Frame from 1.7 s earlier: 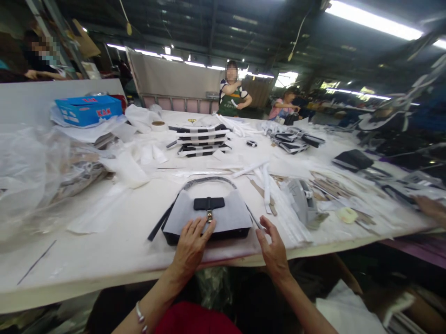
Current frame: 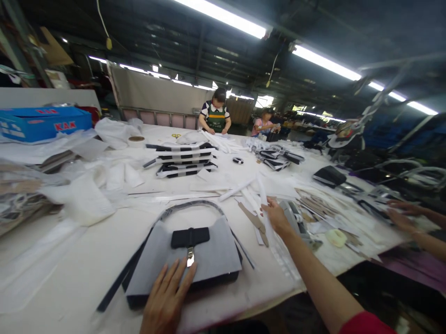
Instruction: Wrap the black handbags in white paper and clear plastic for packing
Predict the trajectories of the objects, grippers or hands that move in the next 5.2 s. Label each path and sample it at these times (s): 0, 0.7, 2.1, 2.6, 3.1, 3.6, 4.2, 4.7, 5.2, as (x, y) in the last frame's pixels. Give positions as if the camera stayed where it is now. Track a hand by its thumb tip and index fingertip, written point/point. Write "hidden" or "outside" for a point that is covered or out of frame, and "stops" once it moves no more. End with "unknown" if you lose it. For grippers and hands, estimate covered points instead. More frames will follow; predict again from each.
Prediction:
long white foam strip: (264, 196) outside (193, 299) (193, 302) (193, 304) (194, 308) (194, 308) (194, 308) outside
left hand: (175, 289)/(195, 266) (180, 284)/(196, 270) (187, 285)/(195, 268) (161, 289)/(179, 271) (149, 292)/(172, 274) (162, 281)/(185, 264) (179, 289)/(196, 271) (180, 291)/(197, 271) (182, 295)/(199, 273)
right hand: (263, 203)/(261, 198) (232, 332)/(218, 327) (204, 274)/(197, 271) (212, 280)/(195, 267) (213, 279)/(193, 268) (211, 281)/(194, 271) (211, 278)/(196, 269) (216, 280)/(195, 272) (243, 310)/(245, 293)

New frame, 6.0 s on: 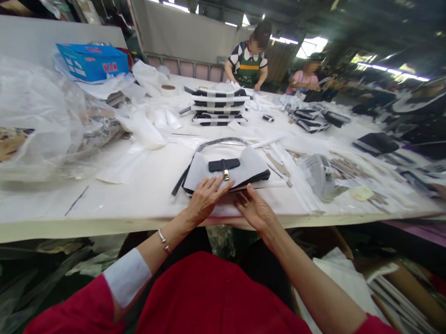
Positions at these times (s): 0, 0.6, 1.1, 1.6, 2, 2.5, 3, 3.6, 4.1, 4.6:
wide white foam strip: hidden hidden hidden hidden (239, 141) (239, 141) (241, 133) (225, 172) (223, 182) (220, 181)
left hand: (218, 192)/(232, 182) (221, 194)/(233, 184) (224, 188)/(229, 180) (224, 186)/(229, 180) (224, 190)/(229, 183) (225, 193)/(230, 183) (223, 191)/(230, 182) (225, 194)/(231, 183) (224, 196)/(229, 191) (224, 197)/(228, 192)
right hand: (247, 185)/(245, 186) (238, 179)/(239, 181) (235, 180)/(236, 184) (235, 182)/(237, 184) (260, 176)/(255, 179) (245, 139)/(242, 133) (244, 132)/(241, 130) (234, 170)/(225, 165) (226, 180)/(219, 177) (222, 178)/(217, 177)

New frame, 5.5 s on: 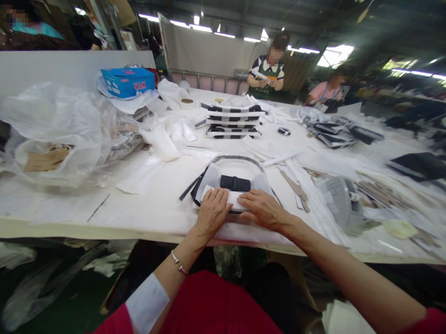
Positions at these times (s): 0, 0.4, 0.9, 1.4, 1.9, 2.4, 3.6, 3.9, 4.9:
wide white foam strip: (231, 198) (232, 200) (235, 199) (234, 201) (233, 200) (234, 198) (236, 186) (237, 189) (229, 190)
left hand: (230, 204)/(228, 192) (232, 209)/(234, 195) (232, 208)/(235, 196) (231, 211)/(238, 200) (230, 213)/(239, 204) (230, 208)/(237, 200) (233, 192)/(241, 185) (230, 196)/(238, 190) (225, 200)/(239, 195)
right hand: (240, 214)/(239, 206) (245, 209)/(239, 207) (256, 190)/(252, 190) (256, 208)/(247, 205) (253, 214)/(238, 208) (244, 221)/(240, 204) (247, 195)/(242, 188) (247, 205)/(246, 190) (329, 219)/(326, 220)

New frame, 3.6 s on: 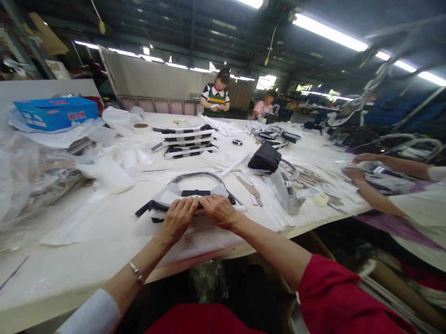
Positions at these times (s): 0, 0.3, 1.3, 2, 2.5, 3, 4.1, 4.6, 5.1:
black handbag with paper-covered flap: (194, 198) (195, 198) (193, 203) (188, 197) (185, 192) (190, 198) (200, 205) stops
long white foam strip: hidden hidden (202, 222) (198, 208) (194, 200) (204, 211) (211, 223) (212, 223) (213, 228)
wide white foam strip: (194, 200) (194, 203) (188, 207) (182, 200) (176, 195) (188, 199) (201, 210) stops
thin translucent wrapping band: hidden hidden hidden (240, 218) (236, 242) (215, 240) hidden (220, 254) (218, 251)
left hand: (192, 208)/(198, 198) (189, 212)/(196, 204) (185, 218)/(197, 209) (177, 215)/(185, 201) (172, 209)/(175, 197) (180, 214)/(190, 201) (202, 223)/(207, 213) stops
right hand: (206, 207)/(201, 201) (204, 216)/(201, 202) (277, 207)/(275, 209) (241, 232)/(239, 231) (238, 203)/(239, 197) (217, 216)/(217, 208) unknown

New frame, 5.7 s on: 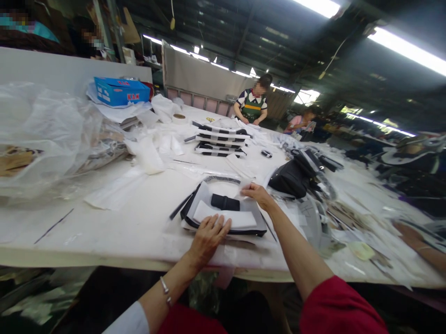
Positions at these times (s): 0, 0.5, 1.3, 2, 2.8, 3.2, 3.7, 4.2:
thin translucent wrapping band: (228, 260) (232, 259) (232, 260) (234, 262) (234, 262) (235, 255) (239, 216) (239, 220)
left hand: (222, 231)/(230, 221) (223, 231)/(234, 223) (228, 238)/(234, 226) (237, 234)/(239, 231) (237, 238)/(237, 233) stops
right hand: (240, 192)/(241, 191) (240, 199)/(239, 201) (245, 234)/(237, 231) (242, 247)/(236, 234) (240, 267)/(231, 256) (246, 263)/(235, 264) (247, 250)/(237, 253) (244, 226)/(240, 229)

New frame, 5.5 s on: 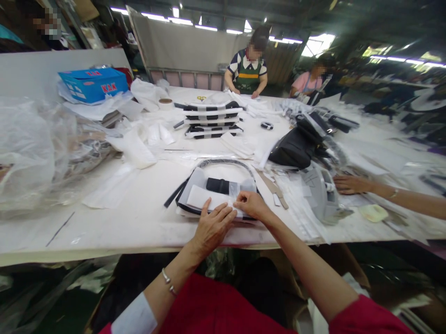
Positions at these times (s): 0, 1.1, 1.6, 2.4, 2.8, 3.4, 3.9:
piece of clear tape: hidden hidden hidden (344, 218) (253, 218) (227, 205) (230, 204)
right hand: (235, 205)/(238, 206) (347, 198)/(345, 207) unknown

